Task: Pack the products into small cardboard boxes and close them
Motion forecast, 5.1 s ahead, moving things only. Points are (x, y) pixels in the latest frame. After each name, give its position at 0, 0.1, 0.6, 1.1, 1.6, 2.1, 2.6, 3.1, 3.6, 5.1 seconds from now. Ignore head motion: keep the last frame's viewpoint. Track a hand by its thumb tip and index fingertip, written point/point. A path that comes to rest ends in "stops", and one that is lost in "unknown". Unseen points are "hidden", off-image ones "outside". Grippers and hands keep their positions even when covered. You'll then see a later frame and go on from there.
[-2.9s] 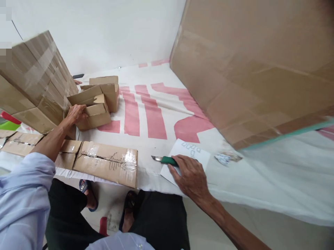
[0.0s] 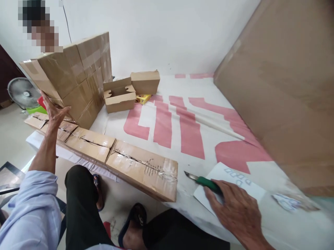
small cardboard box with green products: (142, 170) (142, 170) (142, 170) (150, 163) (154, 167) (155, 172) (155, 172) (154, 168) (165, 173) (166, 176)
green utility knife: (205, 183) (207, 182) (212, 183) (217, 184) (216, 183) (218, 174) (212, 172) (218, 176) (220, 184) (190, 210)
small taped cardboard box: (91, 145) (91, 145) (84, 138) (88, 141) (91, 146) stops
left hand: (73, 103)/(61, 97) (73, 102)/(60, 98) (109, 165)/(121, 136) (125, 161)/(132, 142) (138, 161)/(136, 144) (123, 122)/(124, 117) (132, 102)/(132, 95) (123, 173)/(149, 145) (139, 191)/(145, 154) (151, 202)/(139, 168)
right hand: (207, 185)/(209, 181) (207, 185)/(210, 181) (208, 184)/(211, 180) (210, 182)/(212, 178) (211, 182)/(211, 178) (216, 182)/(217, 177) (213, 186)/(215, 176) (213, 182)/(214, 177) (212, 181)/(212, 177) (193, 190)/(186, 186)

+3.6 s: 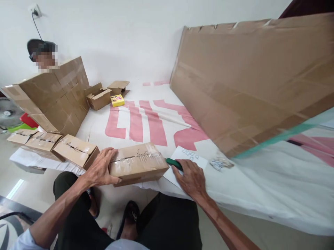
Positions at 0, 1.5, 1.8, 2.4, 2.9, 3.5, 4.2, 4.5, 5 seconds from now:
small cardboard box with green products: (138, 164) (138, 165) (136, 166) (136, 162) (133, 162) (130, 163) (136, 165) (132, 163) (134, 167)
green utility knife: (173, 163) (143, 168) (129, 165) (164, 150) (175, 163) (177, 167) (181, 175) stops
left hand: (118, 181)/(119, 150) (127, 187)/(114, 162) (125, 187)/(113, 163) (117, 180)/(109, 161) (116, 178)/(112, 151) (114, 177)/(112, 151) (115, 182)/(115, 152) (117, 187)/(114, 149) (118, 184)/(113, 148)
right hand: (174, 165)/(174, 161) (148, 167)/(145, 166) (135, 163)/(137, 164) (164, 150)/(167, 151) (172, 160)/(176, 161) (143, 146)/(142, 147) (150, 129)/(149, 135) (138, 171)/(139, 167) (145, 175)/(143, 176)

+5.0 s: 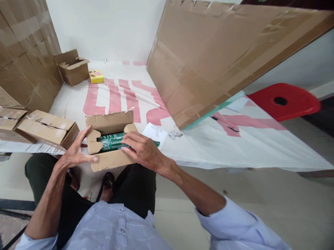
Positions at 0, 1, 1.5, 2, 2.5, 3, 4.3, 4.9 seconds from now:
small cardboard box with green products: (112, 142) (114, 142) (114, 141) (114, 140) (118, 139) stops
left hand: (98, 158)/(92, 126) (101, 154)/(93, 126) (100, 153)/(92, 127) (101, 152)/(94, 126) (103, 152)/(97, 125) (118, 123)/(118, 107) (130, 115)/(133, 110) (129, 115)/(130, 114)
right hand: (122, 146)/(120, 148) (123, 115)/(120, 110) (126, 109)/(133, 114) (129, 104)/(138, 112) (128, 101)/(138, 110) (132, 106)/(139, 114) (167, 120)/(168, 123) (166, 123)/(163, 124)

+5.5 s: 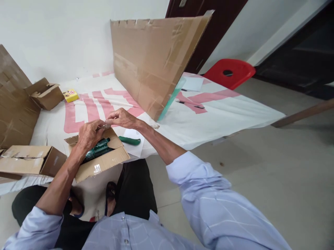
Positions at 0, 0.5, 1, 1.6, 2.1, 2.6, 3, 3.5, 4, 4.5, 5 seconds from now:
small cardboard box with green products: (98, 151) (97, 152) (96, 151) (96, 151) (83, 147) stops
crumpled clear tape scraps: (154, 126) (154, 126) (154, 126) (154, 126) (154, 126) (154, 126) (150, 125) (148, 123) (147, 120) (141, 119) (134, 121)
left hand: (102, 129)/(104, 128) (108, 125)/(108, 125) (107, 125)/(107, 124) (97, 129)/(99, 120) (69, 129)/(73, 126) (72, 131)/(74, 126) (73, 131)/(74, 126) (74, 132)/(75, 126) (74, 133)/(75, 127) (74, 133)/(75, 128) (75, 135)/(77, 131)
right hand: (103, 123)/(108, 125) (105, 114)/(111, 119) (145, 117)/(142, 120) (146, 125)/(146, 128) (145, 124)/(147, 128) (149, 133)/(150, 133) (146, 125)/(146, 128) (146, 123)/(146, 126) (145, 123)/(144, 122) (141, 120)/(139, 121) (134, 121)/(132, 122)

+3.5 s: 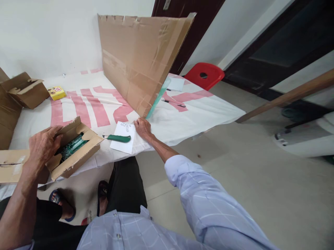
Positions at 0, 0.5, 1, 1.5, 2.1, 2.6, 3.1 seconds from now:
small cardboard box with green products: (72, 149) (72, 149) (74, 149) (73, 150) (72, 150) (72, 150) (71, 157)
crumpled clear tape scraps: (137, 122) (136, 120) (130, 118) (124, 120) (124, 120) (132, 127) (150, 153)
left hand: (60, 134)/(61, 128) (60, 135)/(61, 129) (61, 135)/(61, 129) (62, 137)/(64, 132) (63, 137)/(64, 134) (65, 138)/(65, 133) (54, 152)/(54, 140)
right hand: (135, 122)/(135, 125) (134, 122)/(133, 122) (131, 119)/(128, 120) (124, 121)/(121, 122) (123, 117)/(123, 121) (131, 126)/(134, 128) (144, 114)/(146, 126)

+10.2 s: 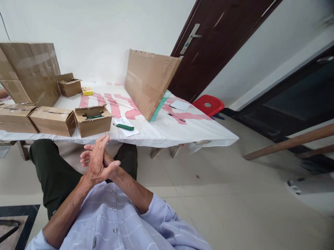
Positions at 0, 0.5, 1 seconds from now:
left hand: (119, 164)/(110, 136) (116, 155)/(108, 137) (100, 144)/(99, 136)

